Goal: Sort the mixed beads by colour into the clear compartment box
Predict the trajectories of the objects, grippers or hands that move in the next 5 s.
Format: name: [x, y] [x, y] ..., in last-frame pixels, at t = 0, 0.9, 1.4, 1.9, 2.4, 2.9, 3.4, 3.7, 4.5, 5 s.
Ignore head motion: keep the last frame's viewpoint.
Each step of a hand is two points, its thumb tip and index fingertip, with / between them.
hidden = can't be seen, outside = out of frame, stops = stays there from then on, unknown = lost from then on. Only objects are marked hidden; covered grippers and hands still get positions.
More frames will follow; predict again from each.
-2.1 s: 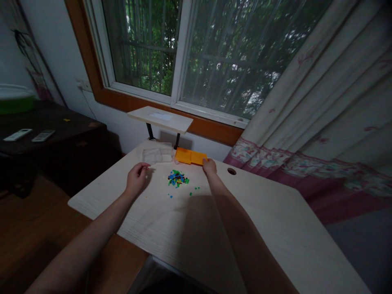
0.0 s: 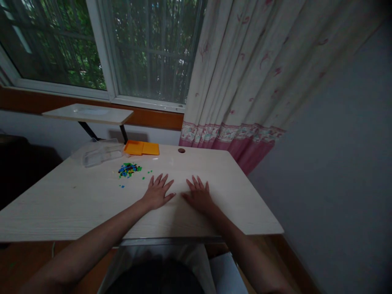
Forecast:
pile of mixed coloured beads: [129, 170] [129, 170] [129, 170] [129, 170] [130, 169] [134, 170] [140, 173] [145, 173] [172, 182] [176, 186]
left hand: [175, 195]/[174, 181] [174, 195]/[173, 181] [171, 191]/[172, 179] [126, 189]/[118, 166] [131, 181]/[127, 160] [138, 176]/[137, 163] [144, 182]/[145, 167] [150, 183]/[151, 167] [175, 187]/[179, 180] [179, 191]/[183, 185]

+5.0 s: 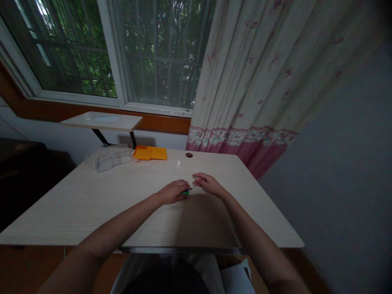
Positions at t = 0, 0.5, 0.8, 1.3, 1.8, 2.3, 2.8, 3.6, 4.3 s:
orange hinged plastic case: [151, 154] [151, 154] [152, 152] [156, 152] [190, 159] [203, 165] [209, 166] [204, 172] [203, 168]
left hand: [188, 198]/[192, 191] [174, 182]/[177, 176] [149, 160]/[149, 156] [150, 159]/[151, 158] [185, 168]/[186, 167] [191, 170]/[192, 168] [167, 173]/[170, 170] [167, 173]/[170, 171] [131, 162]/[131, 154]
right hand: [196, 179]/[192, 177] [191, 170]/[189, 170] [196, 169]/[194, 169] [196, 169]/[194, 169] [196, 167]/[193, 171] [206, 168]/[208, 173] [218, 169]/[216, 171] [215, 170]/[216, 167] [197, 180]/[196, 181]

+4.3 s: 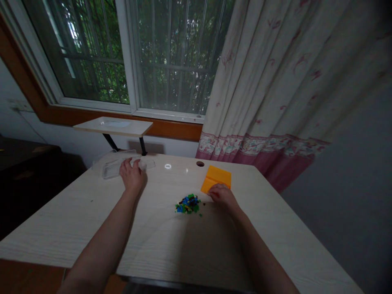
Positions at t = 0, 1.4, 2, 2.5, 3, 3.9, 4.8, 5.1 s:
clear hinged plastic box: [129, 166] [178, 174] [177, 175] [190, 178] [193, 179] stops
clear hinged plastic box: hidden [131, 163] [131, 163] [131, 163] [130, 162] [127, 164] [172, 175] [175, 177]
left hand: [139, 169]/[139, 160] [179, 184]/[185, 177] [171, 181]/[170, 180] [180, 186]/[184, 182] [142, 168]/[141, 161] [130, 169]/[131, 165] [169, 182]/[172, 182] [175, 185]/[178, 186]
right hand: [210, 193]/[208, 193] [210, 193]/[209, 193] [205, 193]/[202, 191] [200, 191]/[196, 186] [201, 191]/[198, 186] stops

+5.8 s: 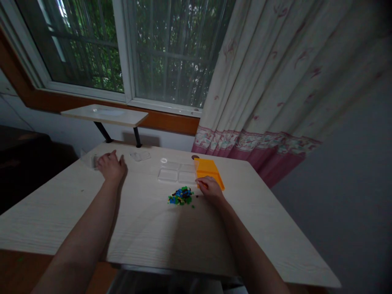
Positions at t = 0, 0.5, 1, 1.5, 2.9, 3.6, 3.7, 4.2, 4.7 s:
clear hinged plastic box: [187, 173] [187, 173] [187, 173] [187, 173] [205, 174] stops
clear hinged plastic box: [99, 161] [112, 160] [147, 161] [153, 165] [169, 173] stops
small clear plastic box: [140, 156] [140, 156] [140, 156] [140, 156] [137, 155] [157, 163] [155, 162] [148, 161] [154, 162]
left hand: [121, 159]/[114, 152] [118, 161]/[115, 159] [151, 168]/[151, 169] [153, 180]/[156, 179] [144, 166]/[142, 159] [153, 172]/[156, 169] [151, 172]/[153, 169] [162, 182]/[159, 173] [162, 181]/[160, 178]
right hand: [199, 183]/[196, 181] [199, 182]/[196, 181] [199, 182]/[196, 180] [199, 182]/[196, 181] [213, 178]/[213, 181] stops

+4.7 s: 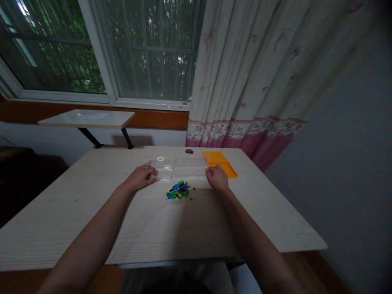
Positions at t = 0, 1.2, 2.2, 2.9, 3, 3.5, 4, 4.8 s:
right hand: [207, 169]/[208, 171] [208, 169]/[210, 174] [204, 177]/[209, 177] [210, 176]/[210, 176] [211, 176]/[209, 174] [219, 176]/[213, 166] [213, 176]/[210, 175] [213, 177]/[209, 173]

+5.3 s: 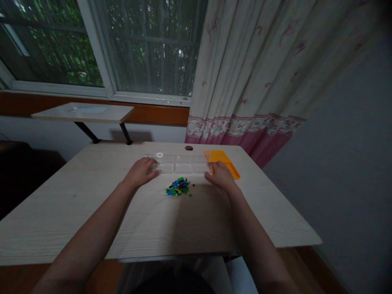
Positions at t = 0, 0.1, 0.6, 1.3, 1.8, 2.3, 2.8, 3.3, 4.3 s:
left hand: [160, 171]/[157, 165] [161, 169]/[158, 164] [180, 202]/[177, 190] [181, 191]/[176, 188] [179, 183]/[174, 185] [179, 180]/[173, 184] [177, 176]/[172, 182] [162, 160]/[157, 163] [179, 181]/[177, 181]
right hand: [208, 173]/[209, 164] [205, 171]/[206, 163] [188, 194]/[183, 190] [187, 190]/[183, 191] [185, 191]/[181, 191] [184, 190]/[182, 192] [183, 185]/[181, 185] [182, 187]/[179, 187] [181, 179]/[181, 181]

